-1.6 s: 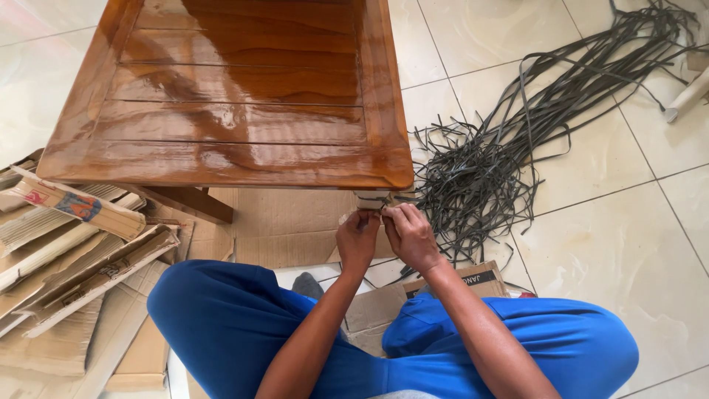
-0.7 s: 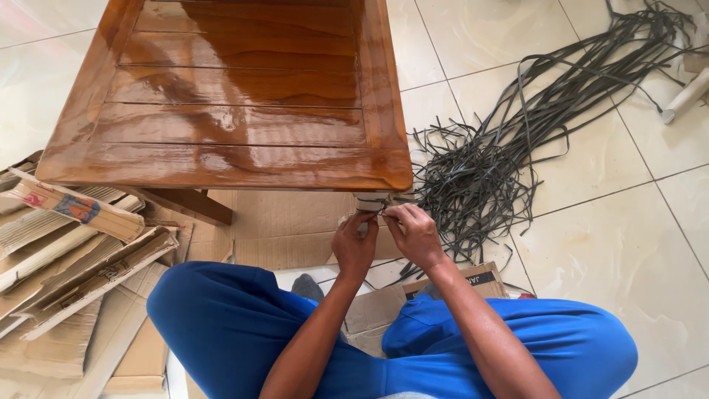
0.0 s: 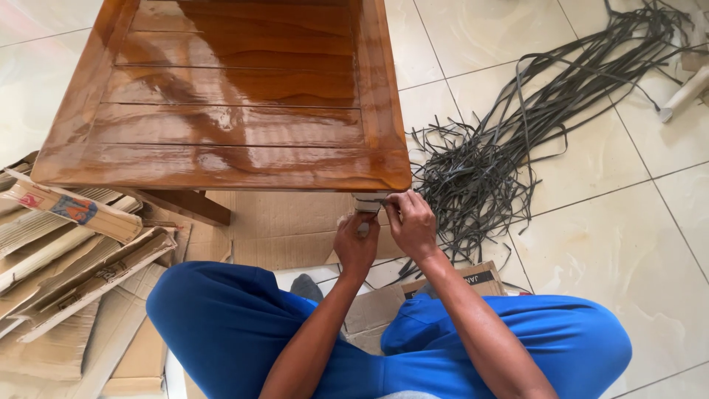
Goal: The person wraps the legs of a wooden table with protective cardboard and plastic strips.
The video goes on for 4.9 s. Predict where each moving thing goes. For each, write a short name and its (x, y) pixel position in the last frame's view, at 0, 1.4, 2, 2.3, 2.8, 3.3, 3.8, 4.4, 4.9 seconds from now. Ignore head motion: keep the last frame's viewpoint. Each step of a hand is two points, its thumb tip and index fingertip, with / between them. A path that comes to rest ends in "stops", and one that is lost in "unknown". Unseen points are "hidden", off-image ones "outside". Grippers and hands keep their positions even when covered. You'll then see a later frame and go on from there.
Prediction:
short black plastic strip: hidden (457, 207) (469, 205) (404, 222) (402, 237) (398, 238) (378, 208) (369, 204) (372, 227)
left hand: (374, 220)/(372, 215) (407, 252)/(406, 250) (412, 245)/(411, 244) (397, 224)/(405, 228) (398, 238)/(400, 244) (386, 249)/(387, 251) (346, 212)/(344, 197) (348, 205)/(349, 199) (350, 222)/(353, 225)
right hand: (390, 205)/(390, 200) (451, 213)/(456, 199) (468, 203)/(474, 201) (414, 231)/(409, 224) (410, 229)/(402, 230) (420, 210)/(413, 207) (385, 205)/(386, 205) (386, 204)/(387, 205) (390, 211)/(388, 214)

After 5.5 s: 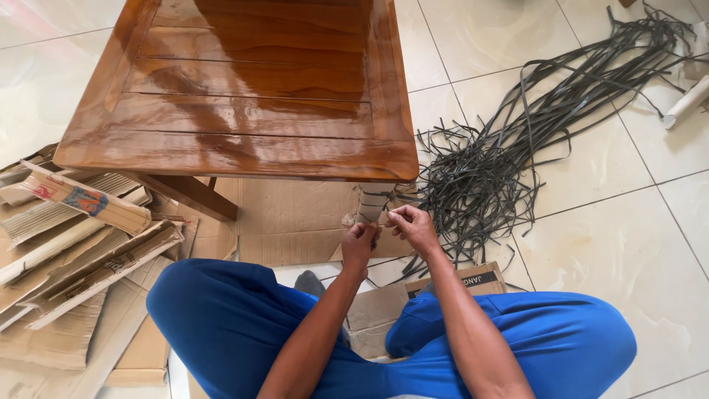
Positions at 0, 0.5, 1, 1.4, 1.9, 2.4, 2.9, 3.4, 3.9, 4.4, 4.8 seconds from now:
left hand: (374, 224)/(375, 229) (379, 219)/(380, 222) (380, 220)/(381, 220) (380, 219)/(382, 219) (378, 226)/(380, 221) (380, 225)/(383, 222) stops
right hand: (391, 213)/(390, 216) (384, 229)/(381, 230) (392, 222)/(390, 217) (381, 225)/(388, 217) (383, 222)/(382, 217) (390, 221)/(388, 217) (391, 226)/(391, 228) (396, 221)/(399, 231) (397, 228)/(393, 218) (398, 219)/(400, 229) (397, 221)/(395, 216)

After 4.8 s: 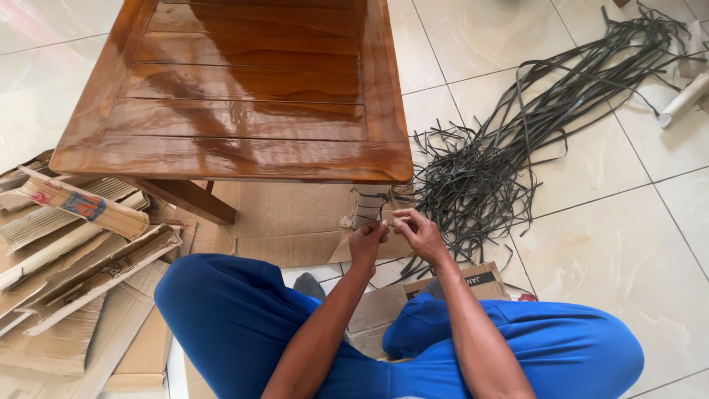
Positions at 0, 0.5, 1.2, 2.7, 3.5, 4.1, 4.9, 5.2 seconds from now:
left hand: (384, 223)/(385, 226) (384, 224)/(386, 225) (383, 231)/(379, 232) (372, 223)/(372, 225) (377, 227)/(374, 224) (375, 223)/(371, 223) (378, 225)/(381, 219) (378, 226)/(379, 221)
right hand: (397, 221)/(395, 216) (390, 229)/(389, 222) (392, 227)/(382, 220) (382, 223)/(383, 219) (387, 228)/(382, 220) (390, 209)/(393, 209) stops

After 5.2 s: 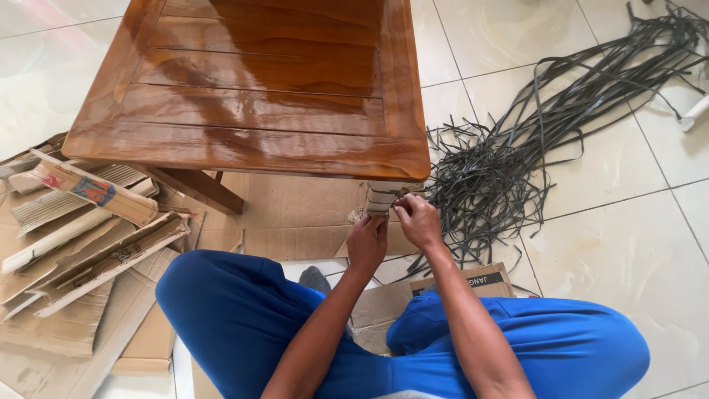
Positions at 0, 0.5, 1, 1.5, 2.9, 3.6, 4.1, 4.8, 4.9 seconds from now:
right hand: (396, 207)/(399, 204) (392, 216)/(388, 214) (391, 219)/(387, 213) (389, 219)/(388, 212) (386, 222)/(386, 215) (389, 214)/(383, 214) stops

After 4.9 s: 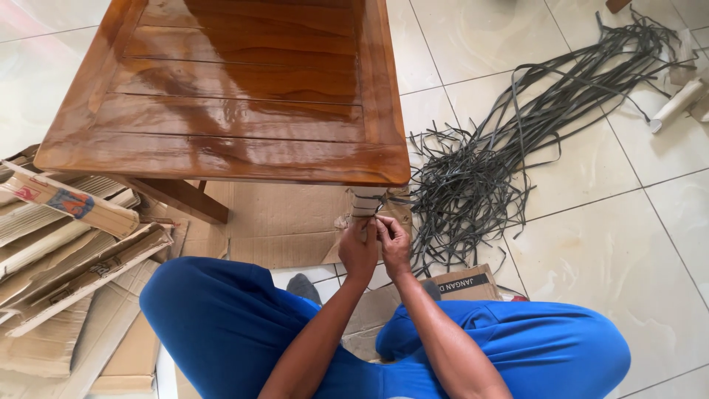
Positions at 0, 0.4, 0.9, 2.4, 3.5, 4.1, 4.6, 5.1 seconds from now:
left hand: (372, 222)/(369, 222) (374, 233)/(374, 220) (376, 236)/(375, 224) (373, 222)/(369, 222) (369, 221)/(368, 219) (376, 219)/(371, 227) (380, 230)/(371, 237) (392, 255)/(387, 254)
right hand: (379, 222)/(374, 218) (382, 218)/(377, 219) (383, 215)/(376, 218) (381, 222)/(377, 219) (384, 220)/(384, 224) (379, 227)/(379, 230) (398, 238)/(403, 233) (420, 251)/(426, 244)

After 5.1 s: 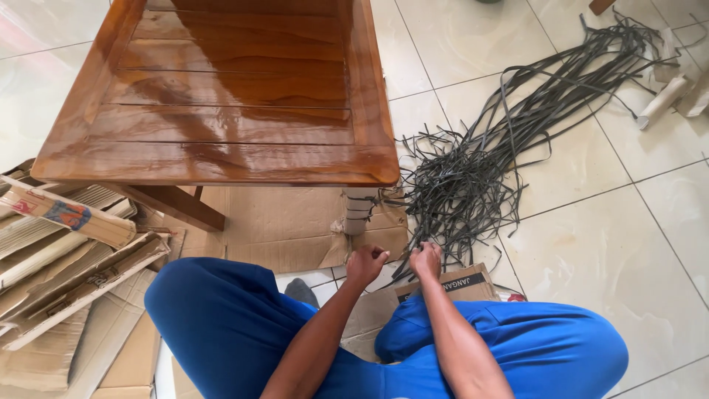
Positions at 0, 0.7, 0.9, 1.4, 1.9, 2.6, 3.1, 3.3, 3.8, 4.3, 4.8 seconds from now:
short black plastic strip: (419, 246) (414, 237) (399, 233) (380, 251) (386, 244) (372, 237) (377, 244) (378, 250) (374, 275) (366, 252) (383, 229)
left hand: (388, 252)/(383, 252) (387, 254)/(383, 254) (386, 243)/(383, 243) (361, 229)/(369, 232) (384, 243)/(383, 243) (330, 228)/(330, 233) (316, 230)/(322, 230) (314, 229)/(321, 230) (338, 229)/(348, 231) (326, 220)/(337, 224) (339, 201)/(343, 200)
right hand: (415, 249)/(421, 242) (416, 229)/(419, 235) (400, 230)/(403, 235) (388, 255)/(392, 258) (391, 242)/(391, 246) (401, 244)/(404, 246) (413, 245)/(419, 249) (419, 243)/(425, 249) (383, 243)/(382, 244) (381, 252)/(383, 257) (419, 210)/(415, 211)

